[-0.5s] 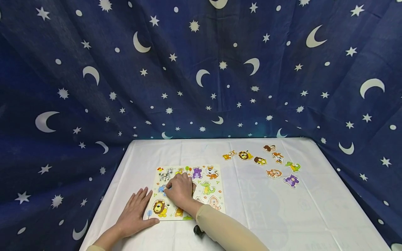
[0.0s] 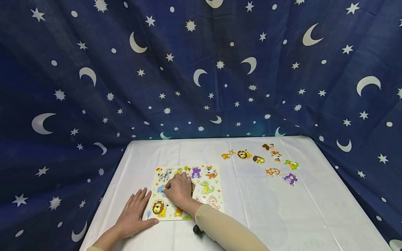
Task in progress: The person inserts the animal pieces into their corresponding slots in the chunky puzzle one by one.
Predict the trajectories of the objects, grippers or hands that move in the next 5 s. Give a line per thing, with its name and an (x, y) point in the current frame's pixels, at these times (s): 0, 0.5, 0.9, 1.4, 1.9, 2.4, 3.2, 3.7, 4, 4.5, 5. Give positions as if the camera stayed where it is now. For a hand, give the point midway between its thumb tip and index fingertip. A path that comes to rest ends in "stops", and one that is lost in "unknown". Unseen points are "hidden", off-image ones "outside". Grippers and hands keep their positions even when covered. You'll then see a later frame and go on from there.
right hand: (166, 190) (166, 184) (180, 175) (210, 165) (247, 166) (282, 169) (297, 179) stops

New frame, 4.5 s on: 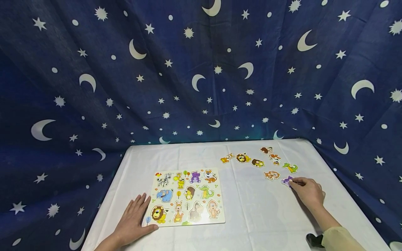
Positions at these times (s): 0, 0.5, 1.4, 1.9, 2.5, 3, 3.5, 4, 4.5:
purple hippo puzzle piece: (288, 181) (288, 181) (287, 180) (286, 176) (273, 170) (255, 166) (237, 165) (221, 167) (212, 167)
right hand: (296, 184) (296, 184) (296, 182) (293, 178) (278, 171) (259, 167) (240, 166) (223, 168) (215, 168)

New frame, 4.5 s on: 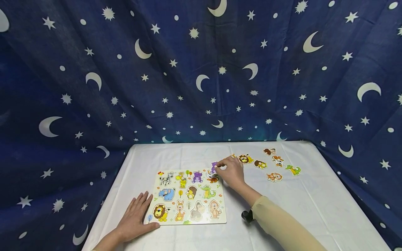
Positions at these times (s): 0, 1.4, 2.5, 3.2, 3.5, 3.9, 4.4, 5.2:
purple hippo puzzle piece: (215, 167) (199, 173) (197, 177) stops
right hand: (217, 168) (202, 173) (198, 177) (198, 177) (198, 177) (199, 177) (199, 177) (200, 172)

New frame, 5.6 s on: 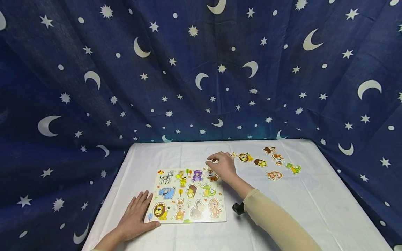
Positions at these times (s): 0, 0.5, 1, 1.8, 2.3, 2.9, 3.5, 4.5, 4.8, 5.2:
orange monkey puzzle piece: (274, 175) (274, 175) (274, 175) (273, 175) (273, 175) (273, 174) (272, 175) (272, 174) (266, 172) (254, 173)
right hand: (208, 162) (230, 160) (256, 166) (278, 176) (279, 177) (278, 176) (278, 177) (276, 174) (269, 173) (257, 174)

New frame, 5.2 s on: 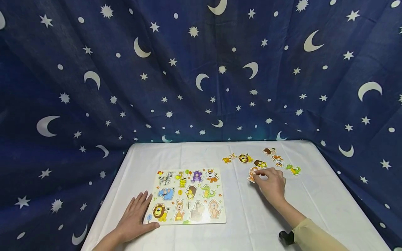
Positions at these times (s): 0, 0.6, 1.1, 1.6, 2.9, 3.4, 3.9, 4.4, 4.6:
orange monkey puzzle piece: (254, 174) (239, 181) (229, 185) (222, 195) (214, 208) stops
right hand: (257, 176) (241, 183) (231, 189) (224, 198) (215, 210) stops

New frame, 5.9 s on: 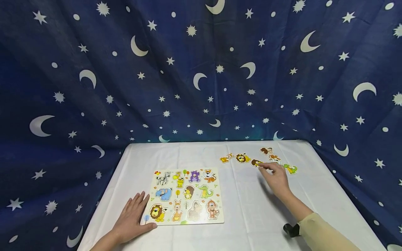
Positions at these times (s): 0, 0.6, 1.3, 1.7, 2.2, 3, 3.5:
right hand: (262, 167) (300, 163) (295, 167) stops

